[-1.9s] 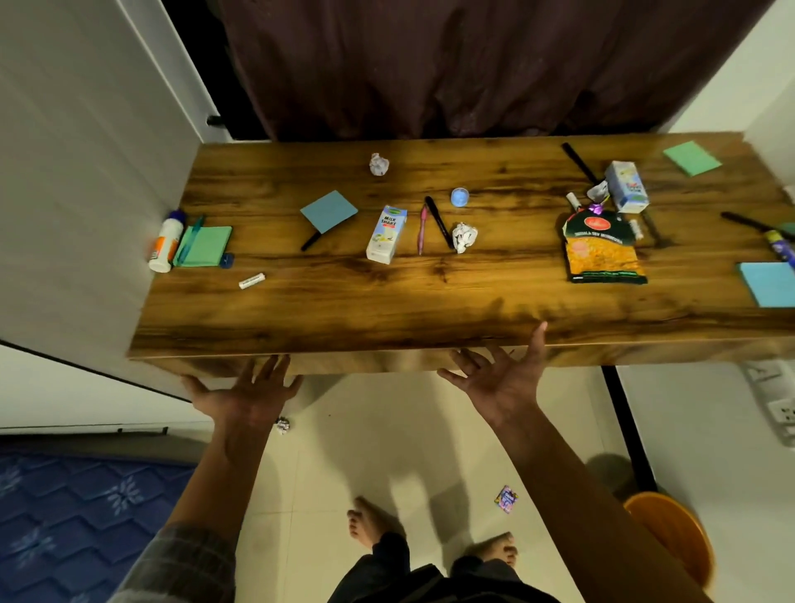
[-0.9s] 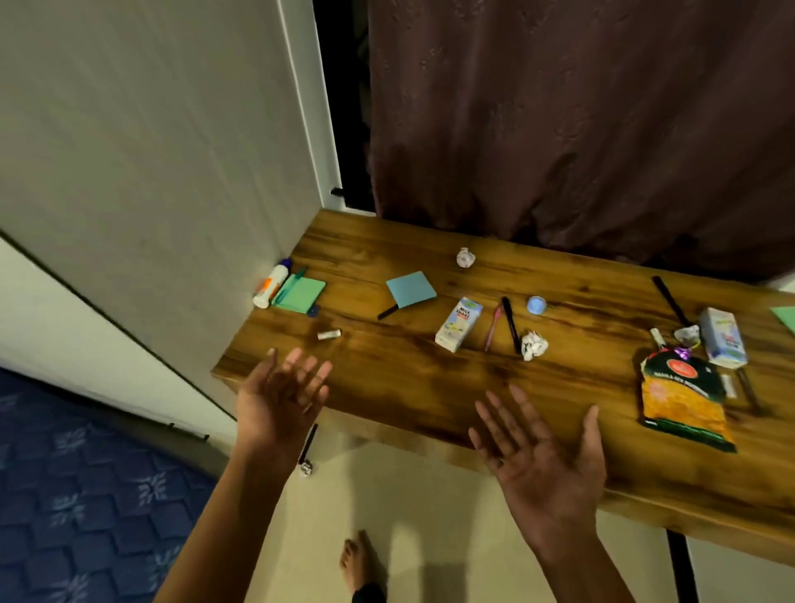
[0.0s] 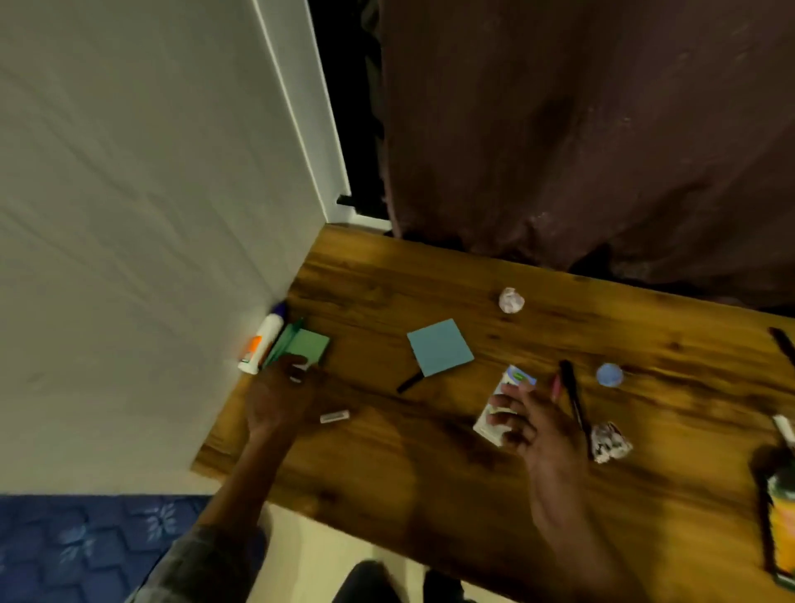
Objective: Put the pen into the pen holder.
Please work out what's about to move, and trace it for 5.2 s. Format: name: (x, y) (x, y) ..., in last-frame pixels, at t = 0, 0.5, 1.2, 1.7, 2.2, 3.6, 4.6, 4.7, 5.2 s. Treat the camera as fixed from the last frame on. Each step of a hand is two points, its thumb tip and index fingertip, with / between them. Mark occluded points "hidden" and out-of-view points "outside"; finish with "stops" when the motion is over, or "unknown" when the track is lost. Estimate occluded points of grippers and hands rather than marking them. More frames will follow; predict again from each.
teal pen: (286, 338) (288, 337) (312, 333) (421, 394) (655, 587) outside hidden hidden hidden
black pen: (412, 380) (412, 380) (449, 407) (486, 434) outside hidden hidden hidden hidden
left hand: (317, 369)/(307, 363) (288, 350)/(277, 328) (307, 336)/(307, 344) (428, 389)/(424, 393) (663, 586)/(656, 587) outside outside outside outside
right hand: (521, 378)/(500, 391) (408, 386)/(418, 401) (403, 377)/(418, 379) (493, 471)/(494, 489) outside outside outside outside outside

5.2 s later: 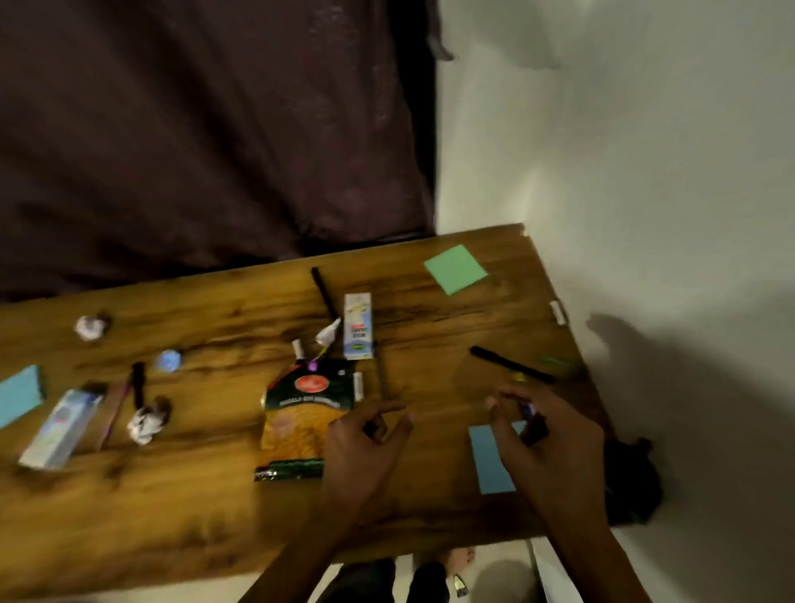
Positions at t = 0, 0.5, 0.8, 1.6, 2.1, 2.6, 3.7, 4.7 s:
pink pen: (114, 414) (114, 414) (114, 414) (112, 392) (96, 370) (333, 374) hidden hidden
black marker pen: (138, 388) (138, 388) (138, 388) (138, 392) (144, 360) (449, 400) (601, 454) hidden
left hand: (406, 418)/(401, 407) (169, 444)/(170, 438) (61, 436)/(65, 434) (96, 411)/(96, 407) (87, 380)/(91, 378) (328, 387)/(328, 383) (605, 466)/(596, 426) (402, 362)/(383, 369)
right hand: (493, 405)/(501, 394) (253, 423)/(256, 401) (140, 418)/(155, 401) (133, 391)/(142, 386) (133, 363)/(138, 367) (435, 403)/(449, 408) (634, 470)/(659, 457) (526, 354)/(524, 361)

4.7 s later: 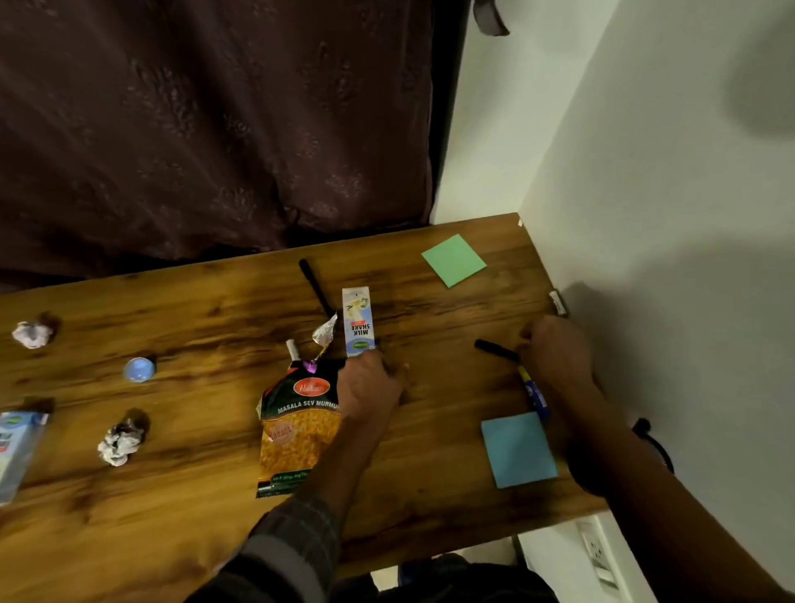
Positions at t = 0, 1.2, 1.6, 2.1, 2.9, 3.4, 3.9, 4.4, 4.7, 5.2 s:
thin dark pencil: (385, 367) (612, 415) (618, 461) hidden hidden hidden hidden hidden hidden hidden
black pen with blue cap: (511, 356) (719, 446) (653, 468) hidden hidden hidden hidden hidden hidden hidden
black capped pen: (316, 288) (316, 288) (316, 288) (316, 288) (316, 288) (287, 293) (469, 322) (524, 337) (612, 376) (647, 413)
green pen: (563, 353) (563, 353) (563, 353) (563, 353) (563, 353) (563, 353) (594, 371) (635, 396) (667, 416) hidden
left hand: (409, 360)/(387, 368) (615, 422)/(616, 414) (638, 453)/(636, 430) (488, 363)/(478, 346) (320, 258)/(288, 276) (287, 279)/(279, 291) (477, 315)/(469, 313) (536, 334)/(531, 326) (631, 384)/(616, 379) (669, 421)/(651, 410)
right hand: (532, 345)/(530, 353) (729, 466)/(769, 462) (669, 472)/(688, 458) (567, 411)/(585, 380) (359, 307)/(365, 288) (450, 327)/(460, 318) (571, 320)/(568, 325) (563, 338)/(566, 341) (681, 425)/(679, 409) (649, 487)/(645, 477)

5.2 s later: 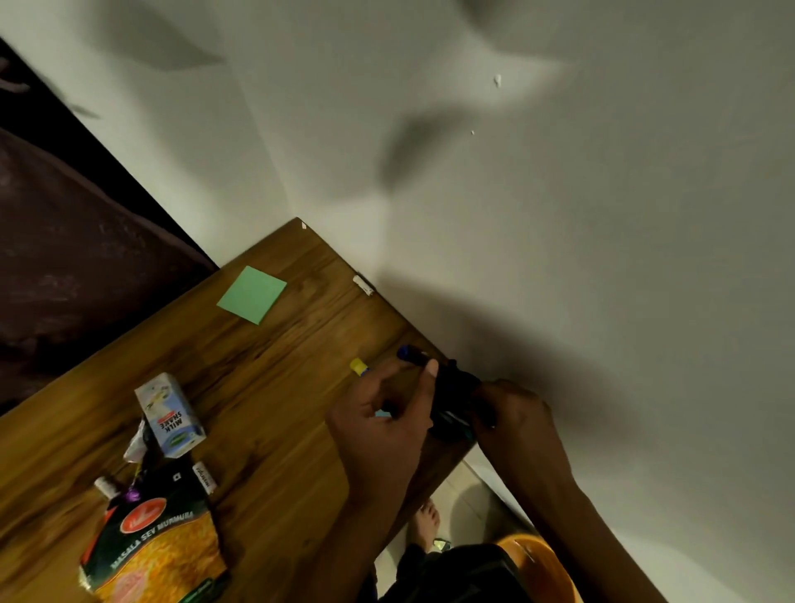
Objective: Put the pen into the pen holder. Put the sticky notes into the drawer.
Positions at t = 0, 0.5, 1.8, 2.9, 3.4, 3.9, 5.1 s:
black capped pen: (426, 366) (444, 373) hidden hidden hidden hidden hidden
left hand: (429, 371)/(415, 368) (459, 385)/(445, 375) outside outside unknown
right hand: (478, 417)/(471, 411) (497, 418)/(498, 402) outside outside outside outside (426, 407)/(433, 384)

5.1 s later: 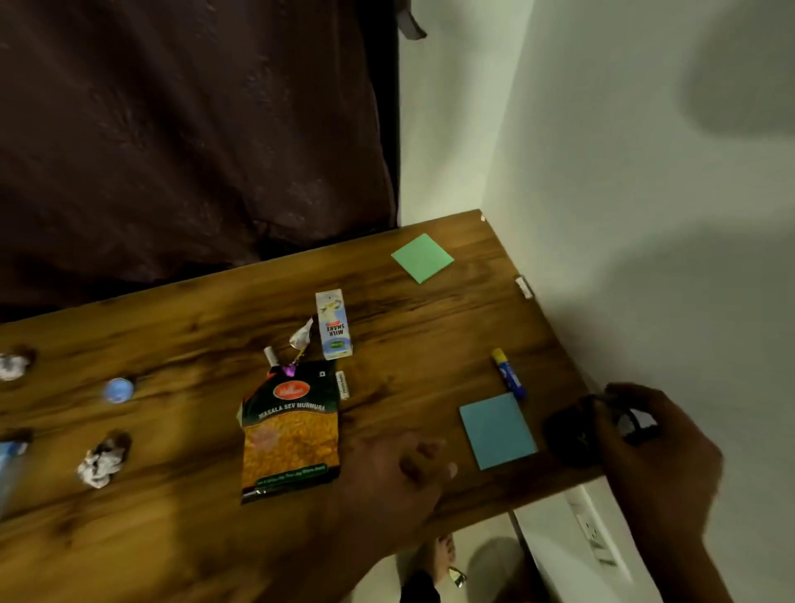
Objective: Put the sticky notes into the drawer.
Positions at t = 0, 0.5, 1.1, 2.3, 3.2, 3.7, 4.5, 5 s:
left hand: (459, 464)/(443, 439) (450, 467)/(440, 456) (375, 466)/(368, 443) outside outside outside outside outside
right hand: (602, 408)/(616, 391) (622, 395)/(633, 389) (502, 412)/(504, 400) outside outside outside outside outside

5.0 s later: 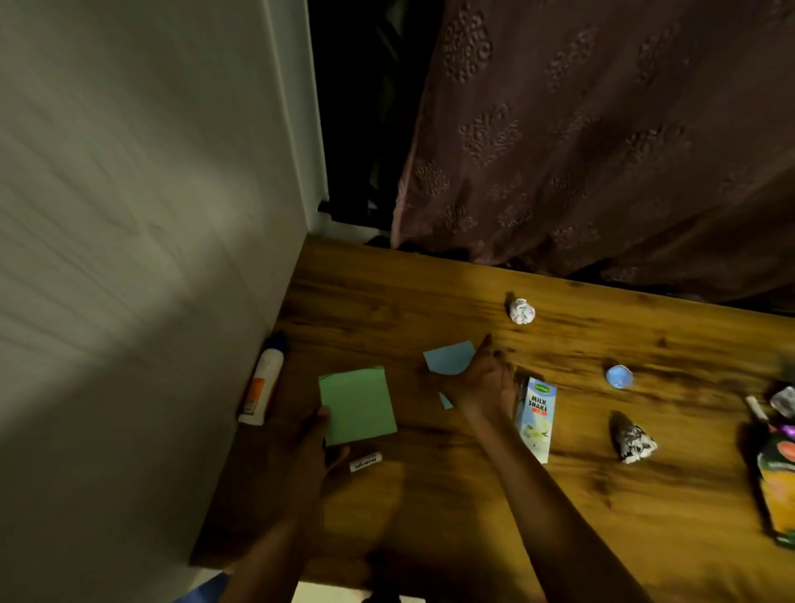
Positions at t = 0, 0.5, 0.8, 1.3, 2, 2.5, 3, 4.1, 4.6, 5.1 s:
green sticky note pad: (358, 405) (515, 448) (725, 576) outside outside outside outside stops
blue sticky note pad: (455, 369) (668, 440) outside outside outside outside outside stops
left hand: (327, 414)/(327, 404) (465, 437)/(464, 431) (652, 542)/(644, 531) outside outside outside outside outside outside outside
right hand: (423, 372)/(495, 334) (693, 435)/(664, 429) outside outside outside outside outside outside outside outside

